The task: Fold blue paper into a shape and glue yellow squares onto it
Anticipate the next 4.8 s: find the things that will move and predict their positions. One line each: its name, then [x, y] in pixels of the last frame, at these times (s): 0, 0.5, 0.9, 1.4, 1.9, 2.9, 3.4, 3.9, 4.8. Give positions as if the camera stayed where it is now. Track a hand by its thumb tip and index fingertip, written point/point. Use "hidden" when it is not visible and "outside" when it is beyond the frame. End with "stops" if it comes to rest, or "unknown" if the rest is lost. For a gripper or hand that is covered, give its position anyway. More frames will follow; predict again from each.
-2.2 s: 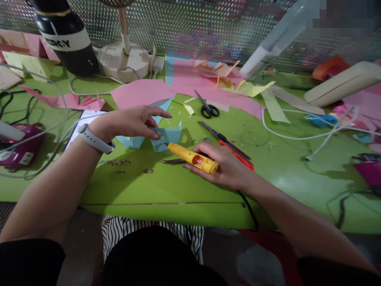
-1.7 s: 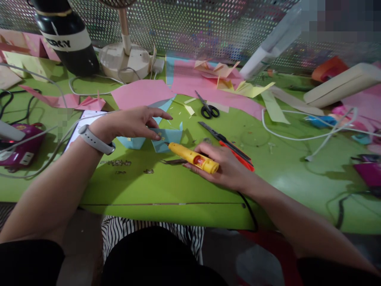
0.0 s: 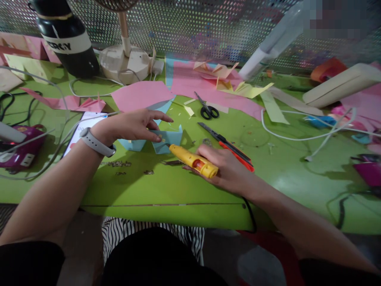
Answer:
blue folded paper glasses: [152, 140] [152, 140] [153, 140] [152, 141] [148, 134] [143, 131] stops
yellow hot glue gun: [195, 161] [193, 162] [195, 162] [193, 163] [230, 128] [237, 131] stops
metal tweezers: [177, 163] [177, 163] [177, 163] [177, 163] [177, 163] [190, 147] [177, 154] [173, 153] [174, 151]
left hand: [162, 142]/[169, 121] [162, 141]/[169, 122] [162, 141]/[169, 122] [163, 141]/[170, 123] [156, 134]/[163, 115] [154, 131]/[158, 120] [154, 131]/[159, 120] stops
right hand: [190, 168]/[197, 167] [190, 169]/[198, 167] [190, 168]/[199, 167] [191, 169]/[199, 168] [216, 136]/[231, 128] [194, 146]/[188, 150] [183, 159]/[172, 148] [180, 159]/[169, 149] [181, 157]/[171, 148]

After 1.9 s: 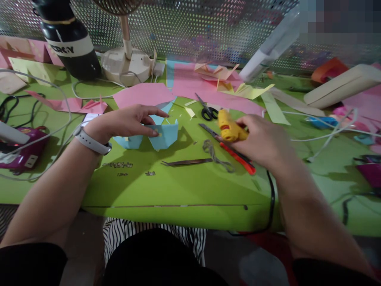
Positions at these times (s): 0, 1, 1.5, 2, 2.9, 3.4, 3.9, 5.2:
yellow hot glue gun: [231, 130] [239, 132] stops
metal tweezers: [187, 162] [193, 148] [180, 155] [176, 154] [178, 152] [175, 152] [178, 151] [178, 154]
left hand: [158, 136]/[165, 117] [156, 133]/[160, 122] [156, 132]/[161, 122] [157, 133]/[162, 122] stops
right hand: [217, 137]/[232, 129] [195, 147]/[190, 151] [185, 161]/[174, 149] [182, 160]/[170, 150] [182, 158]/[173, 150] [180, 159]/[172, 151] [177, 157]/[172, 151] [177, 157]/[180, 159]

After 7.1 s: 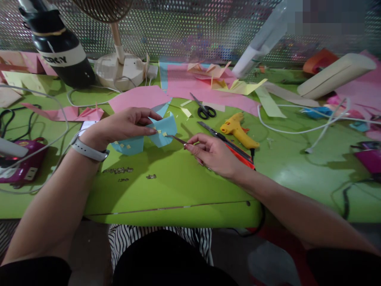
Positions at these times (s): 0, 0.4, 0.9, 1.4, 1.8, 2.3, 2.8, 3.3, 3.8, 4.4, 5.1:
blue folded paper glasses: [148, 134] [148, 134] [147, 134] [147, 134] [146, 134] [146, 134] [149, 137] [157, 153] [163, 129] [176, 103] [180, 108]
metal tweezers: [186, 143] [186, 143] [186, 143] [186, 143] [188, 139] [189, 138] [190, 133] [188, 130] stops
small yellow paper square: [165, 134] [165, 134] [165, 134] [164, 134] [163, 134] [164, 135] [167, 139] [173, 137] [181, 136] [196, 114] [203, 115]
left hand: [156, 133]/[162, 122] [155, 133]/[162, 123] [155, 134]/[163, 124] [154, 132]/[161, 123] [154, 132]/[161, 123] [155, 134]/[164, 123] [157, 139]/[168, 125] [179, 157]/[181, 139] [154, 96]/[155, 96] [151, 92]/[152, 97] [158, 101]/[156, 98]
right hand: [184, 146]/[188, 149] [184, 146]/[188, 149] [184, 147]/[188, 150] [184, 147]/[187, 149] [187, 144]/[190, 147] [190, 141]/[192, 144] [192, 137]/[191, 133] [181, 151]/[187, 157] [190, 137]/[193, 144] [210, 115]/[207, 124] [199, 121]/[201, 127]

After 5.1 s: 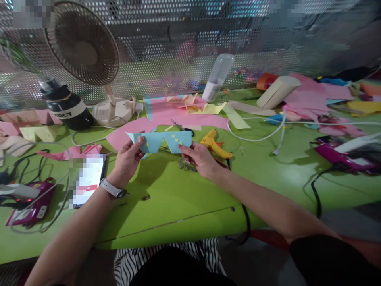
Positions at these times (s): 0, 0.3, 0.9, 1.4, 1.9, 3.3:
blue folded paper glasses: [162, 140] [166, 138] [155, 132] [163, 123] [171, 91] [167, 101]
small yellow paper square: [180, 143] [177, 140] [173, 133] [181, 122] hidden hidden
left hand: [144, 139]/[143, 135] [148, 141]/[147, 136] [144, 139]/[140, 140] [133, 133]/[142, 132] [136, 138]/[141, 136] [160, 159]/[162, 163]
right hand: [177, 148]/[182, 151] [177, 146]/[181, 150] [195, 128]/[190, 141] [187, 118]/[194, 130] [192, 83]/[196, 91] [161, 128]/[159, 123]

